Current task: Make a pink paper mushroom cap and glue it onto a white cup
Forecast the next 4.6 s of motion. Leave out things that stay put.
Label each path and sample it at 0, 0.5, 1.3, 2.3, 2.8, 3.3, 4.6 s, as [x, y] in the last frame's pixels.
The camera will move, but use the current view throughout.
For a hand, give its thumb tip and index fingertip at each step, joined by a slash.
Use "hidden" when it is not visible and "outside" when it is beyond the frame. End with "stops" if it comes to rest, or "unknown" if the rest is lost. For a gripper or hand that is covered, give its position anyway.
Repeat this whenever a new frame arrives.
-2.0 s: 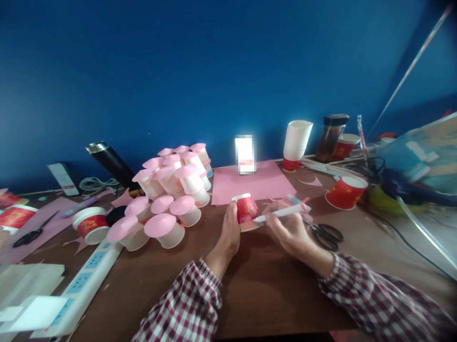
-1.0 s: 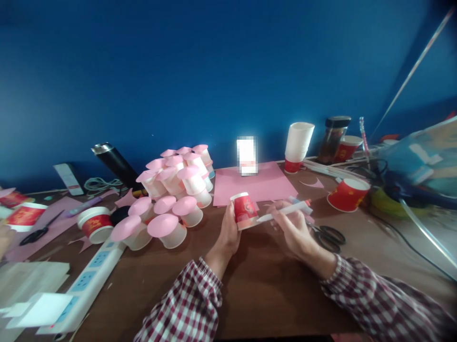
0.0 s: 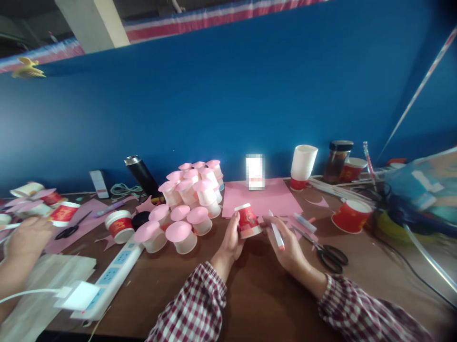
red and white paper cup: [248, 220] [249, 219] [251, 220] hidden hidden hidden [256, 225]
white marker pen with red end: [276, 233] [276, 230] [276, 228] [287, 227] stops
right hand: [268, 229]/[264, 218] [264, 231]/[263, 217] [266, 230]/[265, 216] [275, 227]/[272, 223] [275, 225]/[272, 222] [274, 225]/[270, 221] [273, 226]/[269, 219]

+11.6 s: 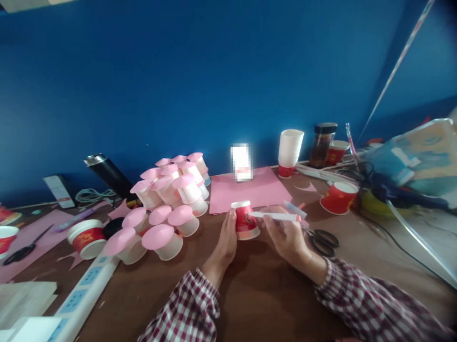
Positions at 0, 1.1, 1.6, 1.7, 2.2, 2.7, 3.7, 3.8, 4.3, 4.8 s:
red and white paper cup: hidden [244, 219] [239, 215] [238, 213] [237, 209] [238, 208] [244, 212] stops
right hand: [265, 216]/[260, 217] [265, 217]/[262, 218] [273, 209]/[267, 205] [272, 212]/[266, 203] [268, 215]/[260, 207] [272, 214]/[261, 203] [263, 218]/[255, 210] stops

